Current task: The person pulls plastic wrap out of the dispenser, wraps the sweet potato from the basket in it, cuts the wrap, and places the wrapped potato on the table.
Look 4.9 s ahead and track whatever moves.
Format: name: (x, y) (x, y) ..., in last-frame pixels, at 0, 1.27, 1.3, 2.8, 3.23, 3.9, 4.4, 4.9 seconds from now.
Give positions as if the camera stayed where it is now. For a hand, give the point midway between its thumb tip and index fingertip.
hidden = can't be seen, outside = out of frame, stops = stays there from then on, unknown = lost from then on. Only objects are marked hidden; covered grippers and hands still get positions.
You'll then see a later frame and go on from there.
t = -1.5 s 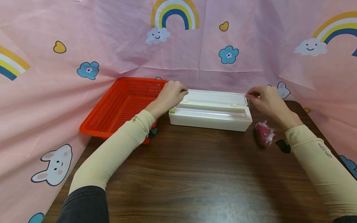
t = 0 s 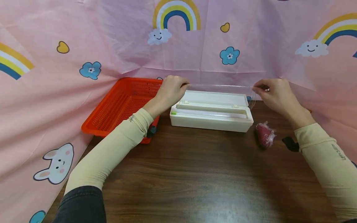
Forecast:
clear plastic wrap sheet: (218, 98) (220, 91) (220, 91) (220, 115) (219, 126) (216, 141) (213, 145) (212, 146)
left hand: (184, 85) (185, 76) (186, 76) (181, 112) (180, 133) (179, 156) (176, 165) (176, 165)
right hand: (247, 88) (251, 81) (251, 80) (261, 119) (258, 137) (251, 162) (241, 169) (236, 169)

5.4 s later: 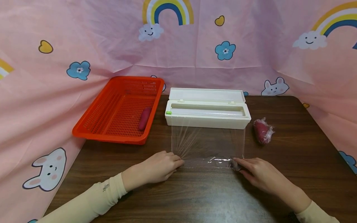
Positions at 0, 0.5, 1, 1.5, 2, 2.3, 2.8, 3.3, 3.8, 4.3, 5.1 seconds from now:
purple sweet potato: (144, 120) (144, 120) (144, 120) (144, 120) (144, 120) (141, 123) (138, 120) (141, 107) (155, 101) (172, 106) (199, 130)
left hand: (174, 167) (175, 160) (158, 103) (141, 104) (143, 112) (143, 114) (141, 111) (143, 102) (157, 97) (172, 104) (198, 133)

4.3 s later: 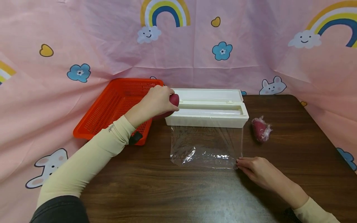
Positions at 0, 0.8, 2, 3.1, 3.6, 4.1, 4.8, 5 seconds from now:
clear plastic wrap sheet: (206, 146) (208, 146) (215, 134) (212, 141) (208, 143) stops
purple sweet potato: (169, 105) (197, 128) (212, 151) (208, 152) stops
left hand: (170, 104) (196, 132) (211, 155) (203, 140) (176, 159) (171, 163) (171, 157) (172, 157)

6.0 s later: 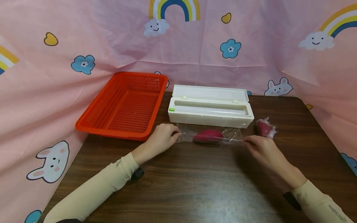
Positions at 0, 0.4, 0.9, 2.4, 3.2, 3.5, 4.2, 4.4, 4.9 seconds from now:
purple sweet potato: (208, 136) (209, 136) (208, 133) (207, 130) stops
left hand: (175, 134) (176, 130) (176, 127) (176, 128) (200, 132) (200, 130) stops
right hand: (238, 143) (236, 138) (234, 130) (233, 132) (206, 130) stops

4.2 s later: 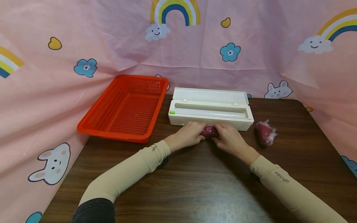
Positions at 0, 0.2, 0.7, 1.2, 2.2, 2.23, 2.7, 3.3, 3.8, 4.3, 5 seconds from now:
green slide cutter: (172, 112) (172, 112) (172, 112) (172, 112) hidden hidden hidden hidden (176, 112) (180, 112) (185, 113)
left hand: (199, 133) (199, 133) (198, 131) (199, 132) (179, 116) (178, 114) (167, 109) (166, 111) (168, 110) (170, 111) (176, 111)
right hand: (208, 133) (207, 133) (207, 132) (207, 132) (240, 118) stops

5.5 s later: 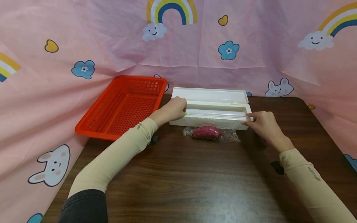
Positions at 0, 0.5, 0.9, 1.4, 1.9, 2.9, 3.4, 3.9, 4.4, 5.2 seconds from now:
green slide cutter: (185, 113) (186, 113) (188, 113) (189, 113) (203, 114) (217, 115) (228, 115) (234, 115) (237, 115) (249, 116)
left hand: (176, 113) (176, 111) (177, 110) (179, 111) (193, 111) (205, 113) (217, 113) (224, 114) (228, 115) (241, 117)

